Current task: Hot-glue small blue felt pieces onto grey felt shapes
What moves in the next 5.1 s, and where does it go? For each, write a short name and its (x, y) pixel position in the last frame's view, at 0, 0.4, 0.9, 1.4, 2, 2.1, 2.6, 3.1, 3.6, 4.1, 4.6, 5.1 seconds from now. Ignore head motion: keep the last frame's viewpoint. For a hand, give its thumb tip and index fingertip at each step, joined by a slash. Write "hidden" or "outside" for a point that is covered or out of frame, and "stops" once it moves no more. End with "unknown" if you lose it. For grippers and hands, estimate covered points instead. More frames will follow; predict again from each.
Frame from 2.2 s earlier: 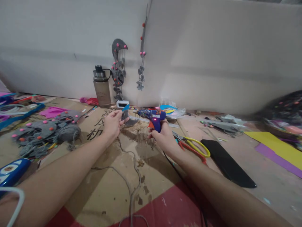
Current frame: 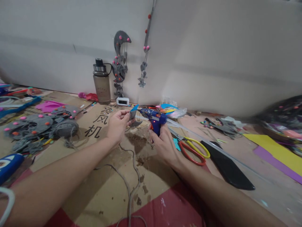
grey felt crescent with blue tip: (133, 114) (126, 101) (145, 115) (147, 118) (148, 120) (148, 120) (147, 121) (147, 121) (150, 120) (150, 120) (149, 121) (147, 120)
blue hot glue gun: (155, 117) (148, 125) (154, 139) stops
grey yarn strand: (137, 175) (137, 175) (138, 183) stops
left hand: (132, 112)/(131, 112) (124, 100)/(124, 99) (140, 115)/(145, 110) (148, 115)/(147, 111) (149, 117)/(148, 114) (149, 117)/(149, 114) (149, 116)/(148, 115) (148, 115)/(147, 116) (148, 116)/(148, 118) (149, 116)/(148, 118) (147, 116)/(147, 118) (146, 115)/(147, 117)
right hand: (150, 129)/(150, 124) (151, 133)/(152, 136) (144, 120)/(147, 116) (149, 120)/(146, 118) (152, 118)/(149, 121) (152, 118)/(149, 121) (153, 117)/(150, 122) (153, 118)/(151, 122) (158, 117)/(158, 119) (158, 117)/(156, 119) (156, 116)/(156, 122) (153, 119)/(152, 121)

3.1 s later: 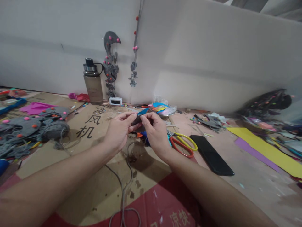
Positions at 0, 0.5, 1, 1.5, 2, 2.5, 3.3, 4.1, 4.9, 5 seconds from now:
grey felt crescent with blue tip: (138, 119) (140, 118) (141, 118) (140, 119) (138, 119) (139, 118) (132, 114) (122, 113) (136, 116) (136, 116)
grey yarn strand: (130, 180) (130, 180) (130, 180) (131, 180) (131, 180) (130, 180) (125, 189) (118, 189) stops
left hand: (138, 113)/(137, 114) (139, 114)/(138, 116) (139, 114)/(139, 116) (138, 115)/(138, 117) (137, 114)/(137, 115) (144, 122)/(141, 117) (134, 111)/(129, 111) (124, 105)/(119, 106) (138, 115)/(137, 114) (139, 115)/(137, 114)
right hand: (143, 116)/(142, 120) (148, 115)/(148, 117) (148, 115)/(146, 118) (146, 114)/(147, 119) (143, 117)/(143, 119) (144, 117)/(142, 118) (135, 126)/(132, 121) (139, 124)/(135, 128) (141, 120)/(140, 120) (142, 120)/(140, 120)

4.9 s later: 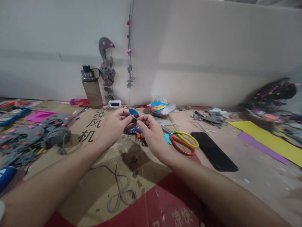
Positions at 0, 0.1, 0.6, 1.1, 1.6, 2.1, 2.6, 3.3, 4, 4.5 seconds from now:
grey felt crescent with blue tip: (134, 118) (134, 118) (118, 117) (116, 117) (123, 119) (122, 119) (122, 119) (122, 118) (131, 116) (135, 119)
blue hot glue gun: (135, 131) (135, 131) (135, 131) (139, 128) (139, 119) (137, 121) (138, 121) (146, 118) (146, 127) (146, 127)
left hand: (135, 117)/(134, 116) (136, 116)/(134, 115) (117, 110)/(113, 112) (114, 112)/(110, 113) (125, 116)/(120, 118) (125, 117)/(121, 118) (125, 117)/(121, 118) (123, 115)/(120, 116) (129, 119)/(132, 114) (138, 119)/(135, 119)
right hand: (138, 121)/(138, 121) (139, 121)/(138, 121) (142, 120)/(142, 123) (144, 134)/(146, 136) (139, 130)/(137, 126) (136, 131)/(136, 124) (137, 130)/(136, 123) (144, 126)/(142, 123) (132, 123)/(136, 117) (139, 120)/(139, 123)

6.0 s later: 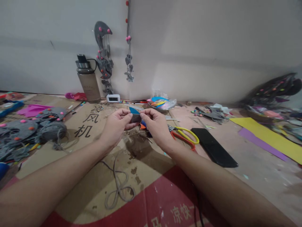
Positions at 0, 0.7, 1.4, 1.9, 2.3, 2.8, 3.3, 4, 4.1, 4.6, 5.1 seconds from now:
grey felt crescent with blue tip: (135, 117) (135, 120) (134, 122) (132, 130) (131, 133) (131, 136) (134, 130) (132, 125) (133, 123) (136, 123) (133, 122)
left hand: (134, 114)/(131, 115) (134, 117)/(132, 119) (135, 118)/(135, 119) (135, 121)/(134, 125) (129, 114)/(127, 122) (131, 136)/(128, 136) (133, 130)/(132, 128) (137, 131)/(131, 126) (138, 130)/(132, 126) (140, 125)/(136, 122) (133, 118)/(131, 121)
right hand: (141, 114)/(140, 115) (138, 118)/(140, 121) (138, 119)/(139, 122) (138, 126)/(139, 129) (138, 127)/(137, 130) (138, 126)/(143, 130) (141, 123)/(146, 128) (137, 122)/(136, 125) (137, 121)/(136, 123) (138, 122)/(135, 122) (138, 126)/(131, 121)

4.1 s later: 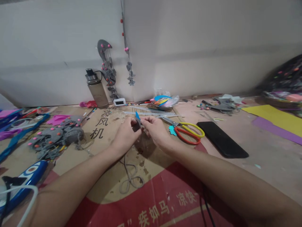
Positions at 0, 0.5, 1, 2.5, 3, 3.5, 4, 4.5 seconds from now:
grey felt crescent with blue tip: (138, 122) (139, 122) (137, 122) (120, 114) (123, 118) (124, 116) (126, 117) (126, 119)
blue hot glue gun: hidden hidden hidden (147, 121) (152, 113) (148, 113) (143, 120) (143, 121)
left hand: (142, 128)/(137, 125) (143, 123)/(140, 121) (136, 117)/(135, 121) (118, 112)/(118, 112) (121, 115)/(121, 115) (122, 113)/(123, 114) (125, 115)/(124, 116) (126, 116)/(124, 117)
right hand: (141, 120)/(140, 122) (141, 121)/(139, 121) (142, 124)/(135, 120) (152, 127)/(153, 126) (148, 121)/(149, 115) (145, 120)/(143, 118) (142, 126)/(141, 124) (141, 128)/(140, 123)

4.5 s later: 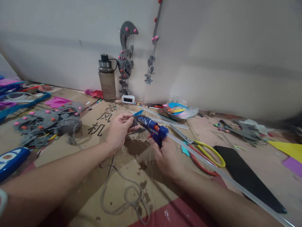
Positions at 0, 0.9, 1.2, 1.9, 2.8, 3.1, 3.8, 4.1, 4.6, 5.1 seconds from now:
grey felt crescent with blue tip: (135, 120) (135, 120) (134, 120) (135, 117) (137, 110) (136, 113) (138, 116) (138, 116) (139, 115) (141, 116)
blue hot glue gun: (154, 127) (155, 128) (156, 127) (164, 127) (149, 131) (142, 132) stops
left hand: (136, 117)/(133, 117) (136, 117)/(132, 119) (136, 117)/(132, 118) (134, 115)/(130, 115) (135, 111)/(134, 109) (137, 110)/(136, 109) (139, 112)/(139, 110) (138, 111)/(138, 111) (137, 111)/(137, 110) (139, 112)/(138, 112)
right hand: (151, 137)/(150, 130) (153, 137)/(152, 131) (153, 137)/(153, 130) (157, 130)/(157, 127) (133, 117)/(141, 111) (141, 116)/(139, 113) (143, 114)/(141, 115) (143, 114)/(141, 116) (148, 113)/(147, 113) (150, 111)/(147, 112)

